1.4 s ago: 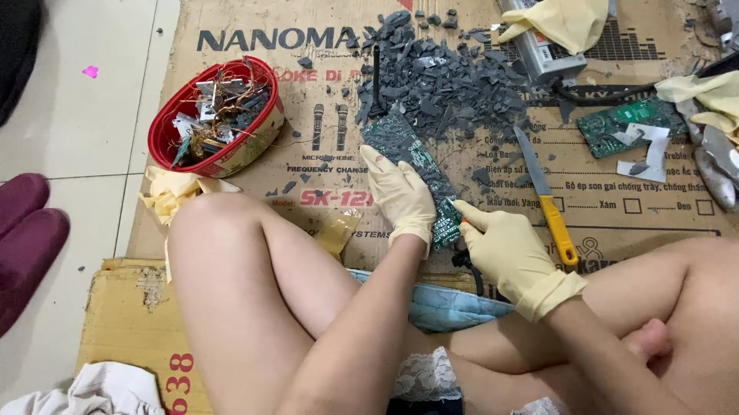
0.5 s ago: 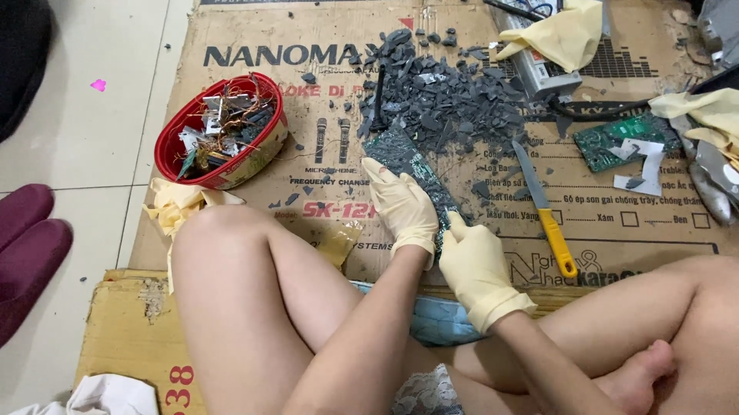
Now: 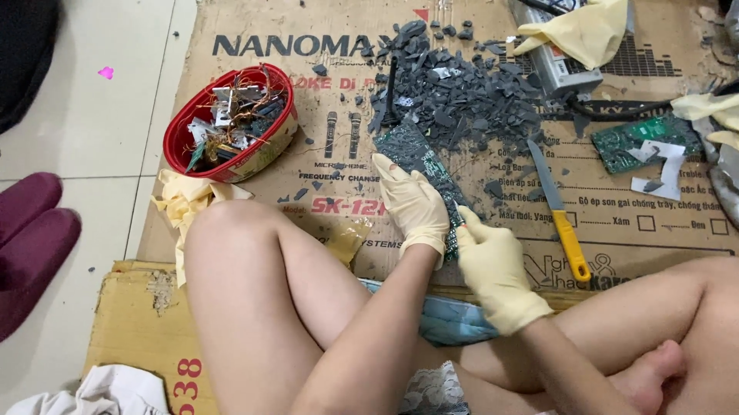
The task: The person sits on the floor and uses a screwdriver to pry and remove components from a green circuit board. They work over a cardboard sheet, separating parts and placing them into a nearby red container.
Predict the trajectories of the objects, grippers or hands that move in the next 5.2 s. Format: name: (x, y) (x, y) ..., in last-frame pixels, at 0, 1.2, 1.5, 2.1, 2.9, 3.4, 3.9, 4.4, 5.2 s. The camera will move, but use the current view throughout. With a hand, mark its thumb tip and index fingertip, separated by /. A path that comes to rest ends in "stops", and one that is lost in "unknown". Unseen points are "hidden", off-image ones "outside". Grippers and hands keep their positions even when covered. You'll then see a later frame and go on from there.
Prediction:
orange and blue screwdriver: (463, 227) (474, 224) (478, 224) (487, 224) (483, 199) (516, 206) (552, 213) (500, 250) (540, 209)
long green circuit board with gray coating: (426, 179) (431, 183) (430, 181) (432, 182) (431, 184) (431, 182) (439, 187) (452, 186) (452, 186)
left hand: (417, 172)/(381, 156) (417, 171)/(384, 155) (419, 171)/(385, 154) (417, 174)/(381, 155) (415, 175)/(380, 156) (416, 172)/(379, 154) (422, 172)/(382, 155) (410, 177)/(408, 174) (409, 190)/(411, 192)
right hand: (467, 229)/(462, 211) (474, 229)/(471, 208) (472, 228)/(470, 208) (489, 237)/(480, 210) (479, 210)/(476, 187) (490, 270)/(481, 251) (549, 212)/(555, 188) (498, 266)/(511, 216) (535, 221)/(552, 204)

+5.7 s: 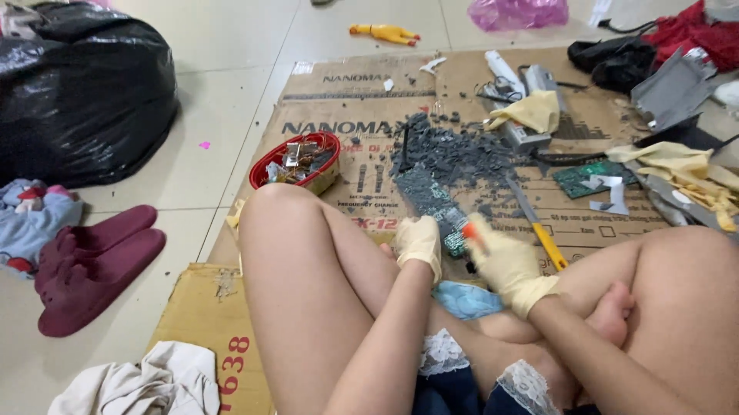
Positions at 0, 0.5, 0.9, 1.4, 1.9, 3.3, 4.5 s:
orange and blue screwdriver: (471, 233) (473, 247) (465, 242) (458, 237) (455, 239) (453, 226) (454, 225)
long green circuit board with gray coating: (433, 207) (433, 207) (430, 206) (433, 205) (430, 201) (428, 193) (430, 186)
left hand: (424, 220)/(422, 222) (426, 236)/(415, 232) (403, 181)/(389, 164) (410, 177)/(396, 162) (408, 180)/(389, 159) (439, 230)/(427, 209) (440, 205)/(429, 216)
right hand: (474, 243)/(479, 222) (473, 257)/(473, 235) (467, 248)/(464, 230) (457, 239)/(458, 226) (455, 243)/(462, 218) (450, 232)/(448, 214) (452, 232)/(453, 215)

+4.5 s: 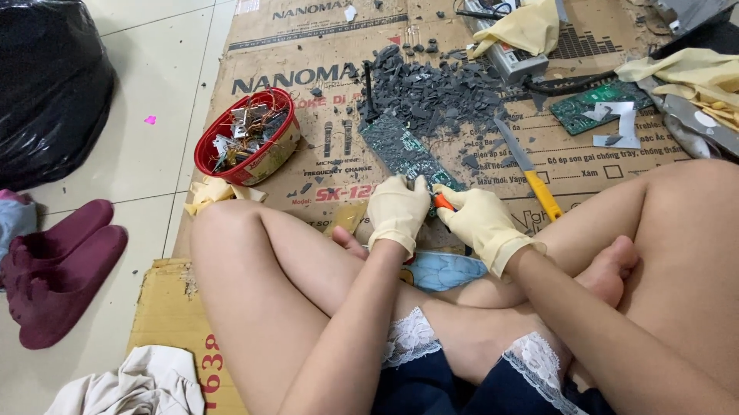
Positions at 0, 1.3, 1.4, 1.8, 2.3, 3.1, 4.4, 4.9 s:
orange and blue screwdriver: (441, 203) (448, 211) (447, 217) (440, 219) (434, 219) (436, 217) (439, 217) (431, 212)
left hand: (422, 180)/(411, 194) (379, 176)/(354, 156) (383, 159)/(357, 136) (380, 144)/(365, 123) stops
right hand: (438, 213)/(440, 189) (445, 218)/(443, 197) (447, 223)/(442, 201) (440, 227)/(435, 205) (434, 226)/(433, 202) (439, 224)/(436, 203) (437, 226)/(435, 205) (432, 220)/(431, 201)

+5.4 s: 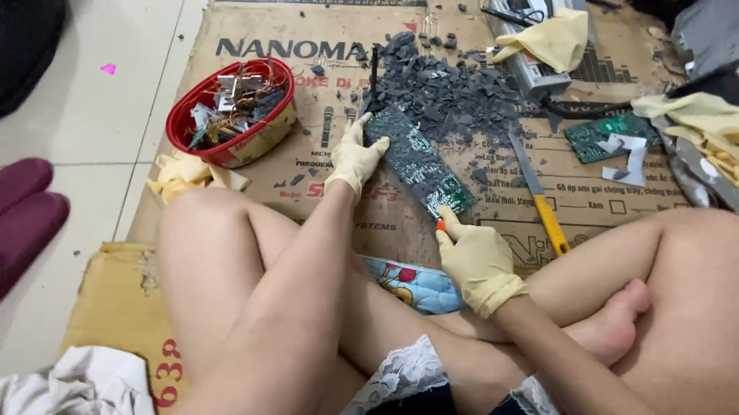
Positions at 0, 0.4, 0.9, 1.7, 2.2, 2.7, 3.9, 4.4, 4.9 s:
orange and blue screwdriver: (441, 227) (446, 235) (462, 233) (493, 229) (494, 232) (493, 230) (455, 236) stops
long green circuit board with gray coating: (417, 163) (418, 161) (417, 165) (426, 169) (427, 171) (434, 171) (423, 173) stops
left hand: (385, 140)/(371, 113) (385, 139)/(371, 112) (388, 149)/(358, 127) (436, 204)/(424, 206) (432, 207)/(423, 208) (418, 157)/(421, 163) (416, 160)/(376, 110) (415, 161)/(385, 113) (418, 160)/(389, 112)
right hand: (442, 237)/(440, 213) (444, 240)/(443, 214) (457, 244)/(457, 213) (483, 236)/(490, 212) (485, 238)/(490, 218) (488, 237)/(490, 219) (455, 243)/(460, 229) (454, 243)/(458, 229) (448, 240)/(454, 225)

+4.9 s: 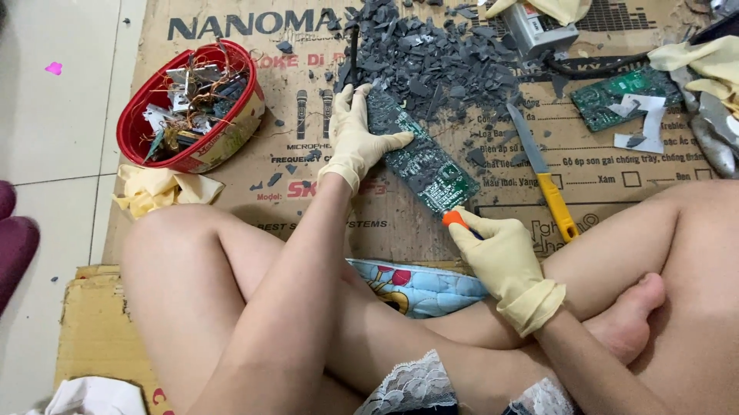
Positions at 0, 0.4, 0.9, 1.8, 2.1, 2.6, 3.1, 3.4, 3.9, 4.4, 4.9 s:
orange and blue screwdriver: (456, 221) (451, 221) (451, 219) (453, 217) (454, 214) (452, 216) (450, 208) (397, 192) (443, 228) (492, 224) (593, 258)
left hand: (410, 139)/(372, 85) (409, 137)/(370, 84) (409, 138)/(370, 86) (407, 135)/(369, 84) (407, 135)/(368, 83) (407, 136)/(368, 84) (407, 137)/(368, 84) (416, 141)/(378, 89) (409, 145)/(368, 93) (399, 125)/(380, 96) (516, 199)/(512, 183)
right hand: (449, 231)/(455, 212) (445, 229)/(449, 204) (452, 224)/(451, 200) (449, 228)/(452, 202) (449, 224)/(455, 204) (450, 225)/(450, 196) (449, 217)/(445, 192) (392, 202)/(399, 191) (442, 239)/(443, 204) (483, 230)/(485, 190) (595, 248)/(587, 275)

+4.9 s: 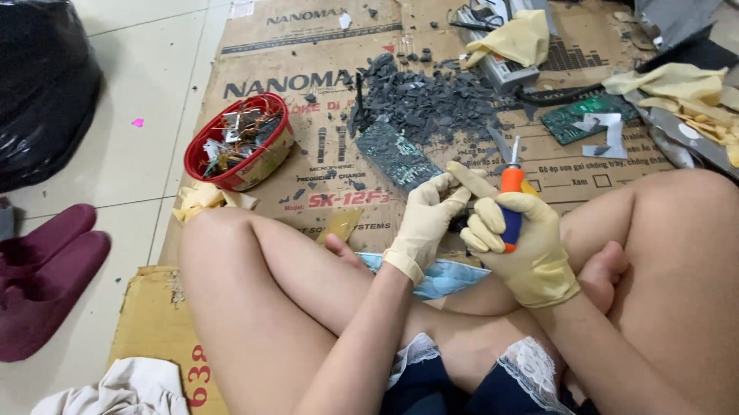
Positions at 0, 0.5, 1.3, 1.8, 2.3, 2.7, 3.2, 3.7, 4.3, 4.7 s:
orange and blue screwdriver: (510, 199) (516, 198) (500, 203) (514, 197) (502, 202) (499, 207) (472, 205) (448, 216) (439, 216) (436, 215)
left hand: (476, 185)/(474, 176) (471, 190)/(472, 190) (468, 199)/(473, 193) (472, 194)/(474, 198) (475, 195)/(475, 211) (475, 203)/(476, 214) (376, 154)/(372, 155) (381, 147)/(369, 143) (410, 164)/(366, 131) (409, 163)/(364, 132)
right hand: (512, 193)/(507, 211) (512, 193)/(518, 214) (488, 208)/(468, 201) (492, 181)/(483, 184) (480, 182)/(486, 204) (471, 192)/(473, 212) (460, 217)/(461, 207) (440, 227)/(440, 196) (433, 225)/(432, 203) (434, 225)/(429, 200)

